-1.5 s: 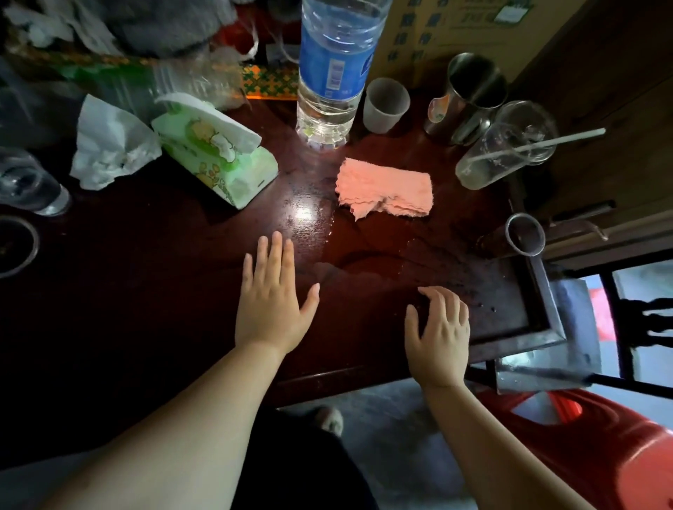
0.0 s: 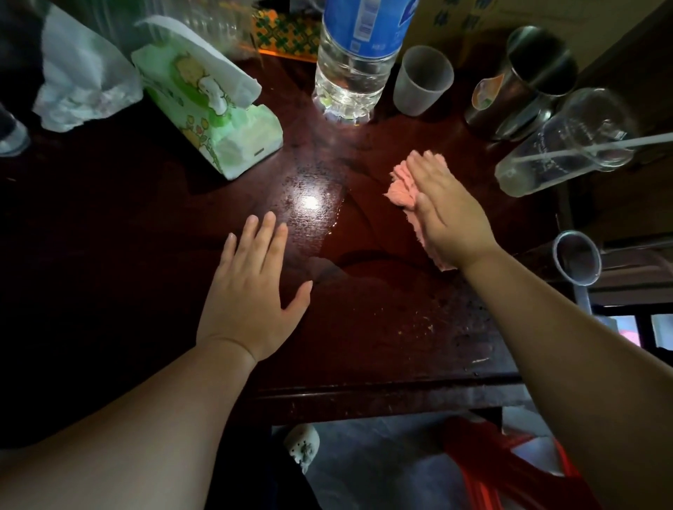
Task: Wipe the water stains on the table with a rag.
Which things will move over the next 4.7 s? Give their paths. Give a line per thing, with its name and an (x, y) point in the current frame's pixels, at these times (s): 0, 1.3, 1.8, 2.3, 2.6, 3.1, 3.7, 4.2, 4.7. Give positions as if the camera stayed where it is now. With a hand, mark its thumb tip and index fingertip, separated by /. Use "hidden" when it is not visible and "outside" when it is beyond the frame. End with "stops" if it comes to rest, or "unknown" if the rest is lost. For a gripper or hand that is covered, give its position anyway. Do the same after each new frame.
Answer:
pink rag: (421, 205) (400, 209) (398, 183) (379, 171) (386, 174) (379, 194) (401, 202) (402, 267) (400, 274)
right hand: (416, 193)/(406, 163) (401, 200)/(412, 160) (395, 174)/(409, 143) (375, 178)/(354, 153) (372, 163)/(373, 137) (368, 204)/(351, 170) (424, 227)/(415, 195) (401, 286)/(402, 279) (462, 332)/(480, 318)

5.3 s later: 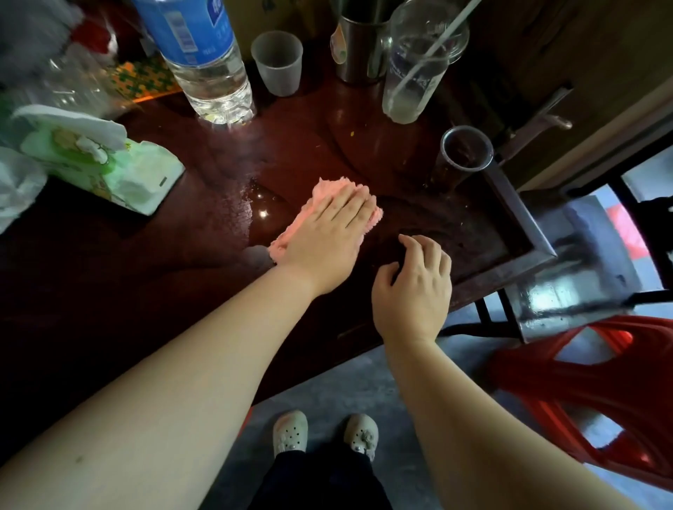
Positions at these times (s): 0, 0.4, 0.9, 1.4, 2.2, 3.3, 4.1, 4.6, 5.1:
pink rag: (326, 219) (302, 240) (297, 246) (287, 229) (279, 189) (296, 182) (357, 223) (353, 219) (293, 185)
left hand: (361, 230)/(367, 195) (318, 271)/(349, 240) (319, 249)/(256, 232) (319, 223)/(252, 185) (297, 198)/(270, 162) (299, 180)/(299, 144) (276, 248)/(260, 205) (198, 282)/(172, 250) (197, 282)/(174, 249)
right hand: (396, 264)/(404, 238) (393, 266)/(401, 240) (394, 265)/(403, 240) (396, 266)/(403, 240) (397, 264)/(403, 240) (396, 261)/(403, 240) (395, 258)/(408, 235) (345, 218)/(379, 184) (272, 202)/(270, 160)

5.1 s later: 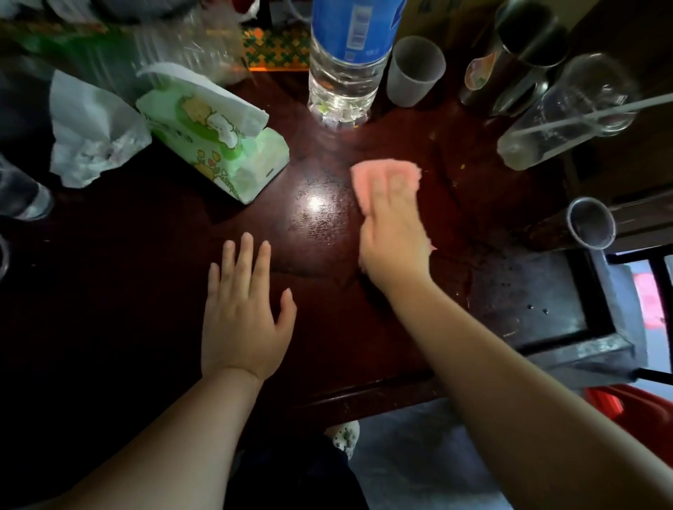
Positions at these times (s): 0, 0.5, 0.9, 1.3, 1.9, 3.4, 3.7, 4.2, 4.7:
pink rag: (390, 205) (475, 225) (363, 257) (417, 188) (431, 199) (389, 277) (394, 202) (385, 235) (265, 314)
left hand: (284, 289)/(261, 245) (280, 289)/(255, 245) (281, 289)/(256, 245) (282, 288)/(257, 244) (281, 289)/(256, 246) (410, 302)/(421, 266) (418, 220)/(415, 184) (407, 271)/(417, 241) (277, 364)/(283, 319)
right hand: (371, 221)/(377, 175) (468, 228)/(497, 191) (371, 294)/(345, 248) (401, 200)/(417, 153) (413, 206)/(438, 166) (460, 317)/(484, 282) (457, 321)/(479, 283) (461, 324)/(480, 284) (378, 351)/(398, 305)

